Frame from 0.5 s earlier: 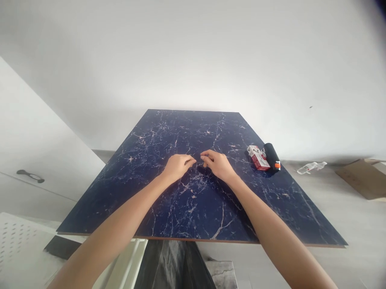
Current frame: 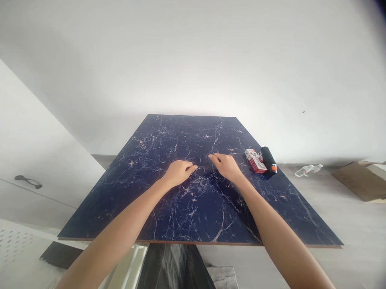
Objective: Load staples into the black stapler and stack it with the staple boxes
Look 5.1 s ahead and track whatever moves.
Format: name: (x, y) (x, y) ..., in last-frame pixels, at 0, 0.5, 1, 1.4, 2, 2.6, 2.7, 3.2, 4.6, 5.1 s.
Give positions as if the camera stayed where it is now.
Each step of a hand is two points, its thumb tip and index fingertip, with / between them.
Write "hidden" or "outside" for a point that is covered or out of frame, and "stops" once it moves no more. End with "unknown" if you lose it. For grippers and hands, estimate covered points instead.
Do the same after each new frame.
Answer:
black stapler with orange tip: (268, 159) (267, 155) (207, 147) (145, 150) (150, 152) (155, 145) (155, 144) (151, 143) (150, 145) (148, 154)
red and white staple box: (258, 165) (257, 163) (200, 157) hidden hidden hidden hidden hidden (159, 163) (157, 163)
small white printed box: (250, 153) (250, 153) (197, 147) (175, 147) (141, 148) hidden hidden hidden (141, 147) (142, 148)
left hand: (198, 166)/(191, 174) (151, 151)/(152, 152) (153, 153)/(155, 153) (137, 147)/(143, 149) (154, 157)/(148, 148) (151, 153)/(160, 148) (151, 152)/(160, 148) (149, 151)/(147, 140) (153, 166)/(161, 155) (138, 163)/(144, 151)
right hand: (211, 155)/(213, 164) (263, 162)/(267, 156) (207, 154)/(209, 149) (143, 155)/(149, 154) (158, 143)/(155, 140) (162, 138)/(162, 138) (162, 138)/(162, 138) (159, 130)/(156, 145) (160, 132)/(161, 137) (154, 155)/(147, 146)

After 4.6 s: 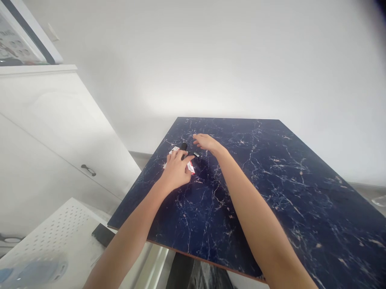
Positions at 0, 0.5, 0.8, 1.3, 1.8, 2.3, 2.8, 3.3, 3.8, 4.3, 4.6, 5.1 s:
black stapler with orange tip: (183, 149) (180, 156) (180, 152) (182, 152) (182, 152) (182, 152) (182, 152) (182, 152) (182, 152) (184, 149) (193, 147) (236, 175)
red and white staple box: (191, 167) (188, 167) (188, 167) (188, 167) (188, 167) (188, 167) (188, 167) (188, 167) (188, 167) (188, 167) (188, 167) (211, 193)
small white printed box: (175, 150) (174, 151) (173, 149) (173, 149) (173, 149) (173, 149) (173, 149) (173, 149) (173, 149) (191, 155) (204, 159) (228, 166)
left hand: (185, 170)/(193, 159) (170, 165)/(175, 153) (171, 162)/(170, 149) (243, 182)/(243, 171) (229, 169)/(229, 162) (250, 195)/(242, 173) (249, 195)/(242, 174) (247, 190)/(243, 175) (216, 156)/(217, 156) (184, 156)/(180, 148) (192, 153)/(188, 148) (229, 180)/(227, 167)
right hand: (193, 135)/(193, 140) (186, 158)/(179, 148) (188, 153)/(186, 141) (241, 199)/(238, 163) (240, 198)/(237, 168) (243, 207)/(237, 170) (242, 206)/(237, 171) (241, 200)/(236, 171) (242, 193)/(237, 172) (242, 191)/(237, 172) (242, 189)/(237, 172) (245, 183)/(243, 174)

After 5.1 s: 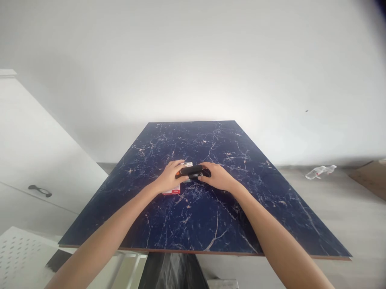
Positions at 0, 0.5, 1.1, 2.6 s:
red and white staple box: (173, 190) (171, 192) (171, 188) (171, 199)
red and white staple box: hidden hidden (171, 176) (166, 190)
left hand: (186, 176)/(187, 165) (186, 177)/(184, 159) (170, 192)/(170, 184) (180, 178)/(181, 166)
right hand: (200, 177)/(199, 170) (199, 175)/(203, 174) (217, 168)/(215, 165) (204, 172)/(205, 172)

